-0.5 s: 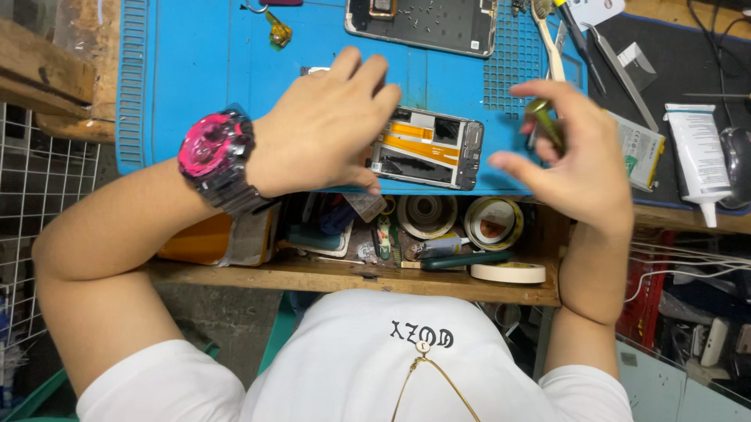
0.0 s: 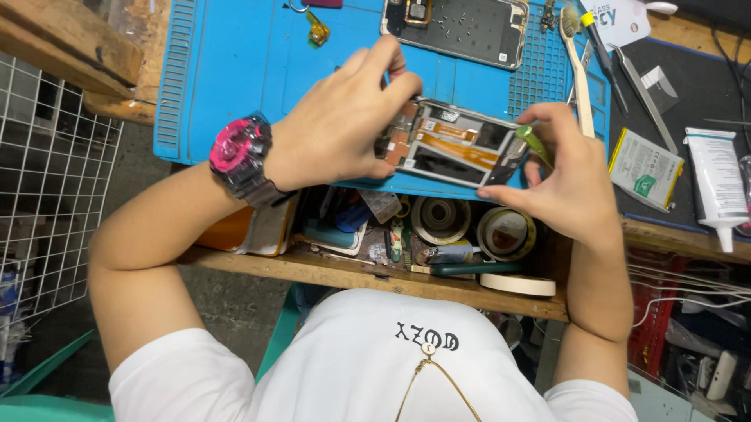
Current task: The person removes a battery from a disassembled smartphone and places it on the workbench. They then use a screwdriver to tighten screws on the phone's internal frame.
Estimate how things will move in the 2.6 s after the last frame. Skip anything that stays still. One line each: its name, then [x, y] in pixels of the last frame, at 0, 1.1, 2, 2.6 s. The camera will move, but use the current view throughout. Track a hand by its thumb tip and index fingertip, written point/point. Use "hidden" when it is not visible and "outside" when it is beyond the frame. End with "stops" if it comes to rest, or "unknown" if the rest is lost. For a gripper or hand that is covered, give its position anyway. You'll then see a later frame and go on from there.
disassembled smartphone frame: [437, 141] [433, 129] stops
green screwdriver: [534, 144] [454, 105] [452, 97] [446, 100]
left hand: [392, 154]/[406, 95] [404, 158]/[426, 82] [419, 167]/[421, 76] [420, 169]/[420, 76]
right hand: [480, 186]/[520, 123] [439, 127]/[431, 105] [444, 122]/[431, 101] [439, 121]/[431, 98]

